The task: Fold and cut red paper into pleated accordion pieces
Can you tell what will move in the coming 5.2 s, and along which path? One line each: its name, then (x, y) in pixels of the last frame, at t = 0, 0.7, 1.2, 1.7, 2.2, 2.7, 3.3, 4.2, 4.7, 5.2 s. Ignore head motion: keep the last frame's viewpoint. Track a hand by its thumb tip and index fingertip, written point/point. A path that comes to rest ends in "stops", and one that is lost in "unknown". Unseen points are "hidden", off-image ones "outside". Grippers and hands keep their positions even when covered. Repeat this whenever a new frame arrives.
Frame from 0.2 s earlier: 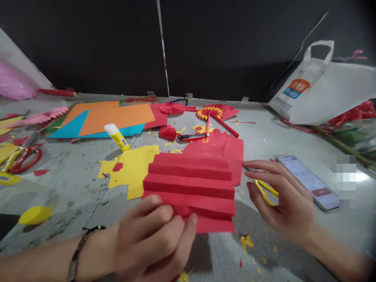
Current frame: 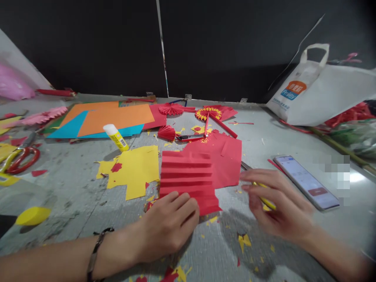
pleated red paper sheet: (187, 182) (200, 187) (199, 184) (200, 183) (200, 183) (198, 188) (185, 184) (210, 181) (211, 181) (223, 208)
left hand: (192, 220)/(198, 221) (192, 220)/(209, 220) (196, 222)/(208, 214) (200, 220)/(207, 217) (199, 220)/(202, 218) (205, 245)/(207, 225) (206, 243)/(206, 228) (205, 233)/(207, 227) (202, 230)/(205, 230) (200, 254)/(196, 246)
right hand: (250, 195)/(241, 194) (230, 208)/(220, 207) (223, 213)/(210, 209) (225, 210)/(214, 206) (227, 212)/(221, 213) (227, 228)/(212, 213) (227, 215)/(209, 207) (234, 215)/(209, 209) (234, 214)/(209, 210) (231, 232)/(222, 236)

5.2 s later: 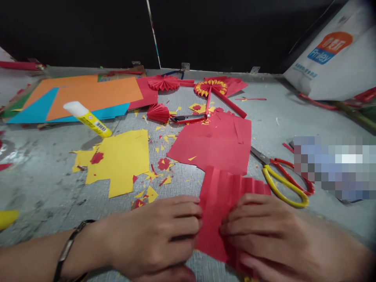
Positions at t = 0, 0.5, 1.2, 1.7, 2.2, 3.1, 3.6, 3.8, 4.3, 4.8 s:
pleated red paper sheet: (229, 213) (205, 239) (187, 251) (191, 244) (191, 245) (189, 243) (188, 247) (188, 248) (186, 246) (202, 244)
left hand: (198, 275)/(193, 262) (203, 251)/(193, 230) (204, 241)/(203, 213) (202, 242)/(203, 212) (203, 247)/(208, 211) (205, 253)/(212, 207) (203, 244)/(210, 209) (201, 244)/(210, 210) (186, 217)/(205, 187) (186, 201)/(193, 213)
right hand: (243, 256)/(228, 253) (222, 255)/(208, 218) (217, 265)/(201, 237) (227, 252)/(217, 223) (232, 258)/(221, 238) (231, 245)/(219, 230) (224, 227)/(213, 206) (226, 232)/(214, 209) (222, 231)/(208, 214) (241, 223)/(217, 210)

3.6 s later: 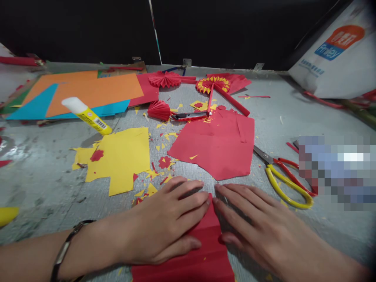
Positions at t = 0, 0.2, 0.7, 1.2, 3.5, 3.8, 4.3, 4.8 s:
pleated red paper sheet: (188, 247) (188, 248) (186, 247) (202, 245) (211, 191) (209, 185) (211, 186) (208, 184)
left hand: (203, 244)/(211, 208) (202, 244)/(211, 210) (186, 217)/(206, 186) (186, 200)/(194, 212) unknown
right hand: (226, 228)/(214, 205) (228, 233)/(215, 209) (223, 232)/(209, 213) (243, 224)/(218, 210) (250, 239)/(223, 228) (227, 226)/(216, 207) (236, 223)/(210, 217) (236, 225)/(212, 220)

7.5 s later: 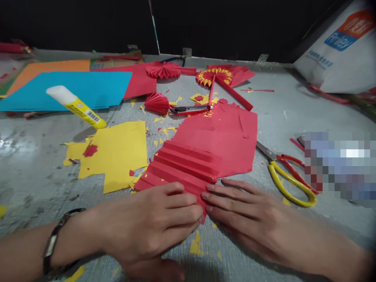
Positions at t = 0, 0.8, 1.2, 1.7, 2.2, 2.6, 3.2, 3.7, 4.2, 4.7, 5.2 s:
pleated red paper sheet: (178, 176) (180, 175) (180, 175) (191, 189) (209, 178) (210, 178) (213, 180) stops
left hand: (198, 270)/(201, 231) (201, 276)/(201, 231) (201, 263)/(206, 231) (207, 271)/(220, 257) (199, 259)/(211, 249) (194, 263)/(208, 254) (189, 259)/(185, 249) (184, 242)/(189, 239) (196, 256)/(184, 239) (188, 226)/(184, 231) (180, 223)/(183, 229)
right hand: (230, 221)/(204, 213) (230, 216)/(208, 205) (232, 215)/(208, 205) (238, 212)/(220, 203) (243, 206)/(225, 204) (234, 221)/(211, 213) (237, 218)/(217, 215) (243, 218)/(216, 214) (243, 217)/(217, 215) (247, 218)/(218, 214) (245, 216)/(221, 211)

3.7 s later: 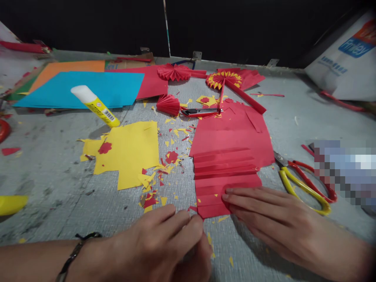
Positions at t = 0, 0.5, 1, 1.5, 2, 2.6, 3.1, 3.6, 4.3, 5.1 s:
pleated red paper sheet: (226, 182) (226, 181) (227, 182) (228, 183) (227, 187) (227, 192) (225, 190) (229, 182) (254, 254) (246, 248)
left hand: (198, 241)/(202, 239) (209, 257)/(197, 238) (202, 226)/(197, 231) (194, 222)/(196, 229) (210, 235)/(194, 238) (209, 238)/(192, 244) (204, 234)/(194, 243) (198, 232)/(193, 241) (199, 204)/(194, 217) (200, 206)/(197, 214)
right hand: (257, 221)/(229, 216) (257, 221)/(229, 217) (262, 222)/(231, 216) (259, 219)/(234, 213) (260, 231)/(234, 220) (265, 247)/(232, 228) (269, 244)/(236, 227) unknown

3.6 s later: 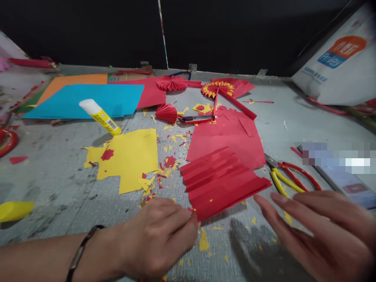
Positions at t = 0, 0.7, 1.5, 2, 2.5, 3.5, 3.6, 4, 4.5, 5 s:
pleated red paper sheet: (222, 183) (242, 245) (237, 243) (237, 242) (237, 246) (230, 246) (230, 245) (225, 246) (214, 246) (204, 245)
left hand: (194, 230)/(189, 239) (194, 202)/(189, 214) (196, 206)/(193, 214) (196, 204)/(193, 213) (196, 212)/(192, 223) (209, 279)/(195, 249) (211, 274)/(199, 243) (207, 241)/(186, 241) (200, 237)/(195, 234) (203, 241)/(200, 232)

